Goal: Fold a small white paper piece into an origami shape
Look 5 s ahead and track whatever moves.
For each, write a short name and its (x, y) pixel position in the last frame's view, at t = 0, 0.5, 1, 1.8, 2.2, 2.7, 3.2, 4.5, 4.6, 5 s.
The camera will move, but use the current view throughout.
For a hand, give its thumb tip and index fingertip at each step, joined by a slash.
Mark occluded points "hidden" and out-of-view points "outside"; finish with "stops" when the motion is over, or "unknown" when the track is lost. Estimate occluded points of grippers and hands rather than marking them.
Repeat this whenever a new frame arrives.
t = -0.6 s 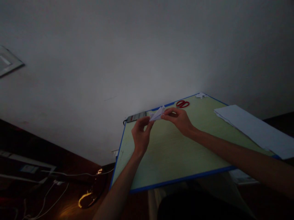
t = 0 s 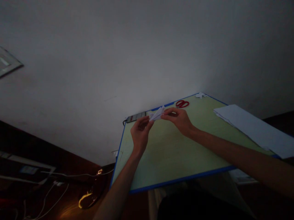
small white origami paper: (157, 114) (156, 114) (156, 115) (155, 120) (155, 126) stops
left hand: (154, 122)/(148, 117) (153, 121)/(150, 118) (152, 121)/(149, 119) (157, 123)/(155, 123) (157, 123)/(155, 123) (156, 122)/(154, 121) (155, 121)/(153, 121) (156, 122)/(153, 119) (157, 122)/(152, 117) (157, 122)/(155, 121)
right hand: (161, 116)/(165, 115) (161, 117)/(165, 115) (160, 118)/(164, 116) (158, 124)/(160, 122) (158, 123)/(159, 122) (158, 123)/(159, 122) (160, 124)/(160, 124) (158, 124)/(161, 118) stops

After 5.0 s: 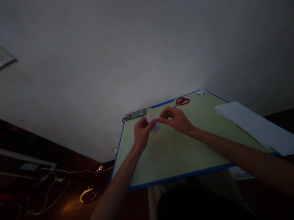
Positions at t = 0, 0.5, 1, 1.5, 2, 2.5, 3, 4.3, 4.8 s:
small white origami paper: (154, 122) (154, 121) (154, 121) (155, 121) (155, 116) stops
left hand: (156, 120)/(154, 118) (160, 123)/(155, 117) (160, 124)/(156, 118) (164, 127)/(156, 117) (161, 124)/(157, 118) (157, 122)/(152, 116) (158, 122)/(153, 116) (155, 120)/(151, 125) (157, 120)/(152, 125)
right hand: (157, 121)/(161, 117) (158, 119)/(160, 117) (158, 120)/(156, 114) (159, 117)/(156, 115) (160, 114)/(159, 111) (161, 115)/(159, 110) (161, 115)/(159, 111) (159, 115)/(159, 112) (158, 120)/(159, 113)

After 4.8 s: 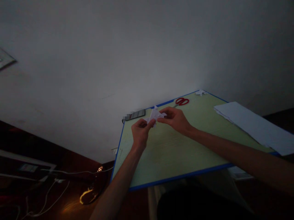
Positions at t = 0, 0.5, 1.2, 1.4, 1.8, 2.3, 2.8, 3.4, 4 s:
left hand: (156, 120)/(151, 126) (154, 119)/(153, 121) (150, 117)/(153, 122) (152, 119)/(153, 122) (153, 121)/(149, 116) (153, 120)/(149, 116) (153, 120)/(149, 114) (152, 120)/(149, 116) (151, 119)/(149, 117)
right hand: (157, 120)/(159, 114) (159, 117)/(160, 111) (161, 112)/(162, 109) stops

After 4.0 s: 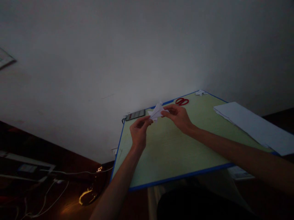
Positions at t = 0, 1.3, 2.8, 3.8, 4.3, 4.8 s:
small white origami paper: (157, 112) (156, 113) (155, 115) (155, 116) (155, 117) (157, 118)
left hand: (151, 119)/(149, 117) (151, 120)/(152, 122) (155, 119)/(158, 124) (156, 120)/(154, 118) (156, 121)/(155, 119) (159, 123)/(157, 121)
right hand: (161, 112)/(163, 110) (160, 113)/(162, 110) (159, 115)/(160, 112) (158, 116)/(160, 113) (158, 118)/(158, 115) (157, 123)/(156, 118)

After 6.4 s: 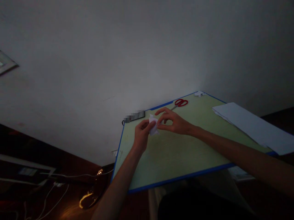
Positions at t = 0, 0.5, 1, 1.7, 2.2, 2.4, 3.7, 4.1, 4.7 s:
right hand: (158, 127)/(158, 126) (157, 127)/(158, 126) (158, 127)/(156, 124) (159, 127)/(157, 126) (159, 127)/(157, 126) (159, 127)/(156, 126) (158, 121)/(158, 119) (158, 120)/(162, 122) (156, 124)/(160, 124)

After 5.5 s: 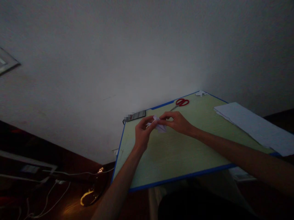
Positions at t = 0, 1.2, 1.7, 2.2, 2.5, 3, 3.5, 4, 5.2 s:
right hand: (157, 121)/(158, 122) (159, 122)/(159, 122) (157, 122)/(158, 123) (158, 122)/(160, 123) (159, 122)/(160, 124) (158, 121)/(158, 108) (158, 121)/(156, 118) (159, 121)/(160, 121) (159, 120)/(159, 120)

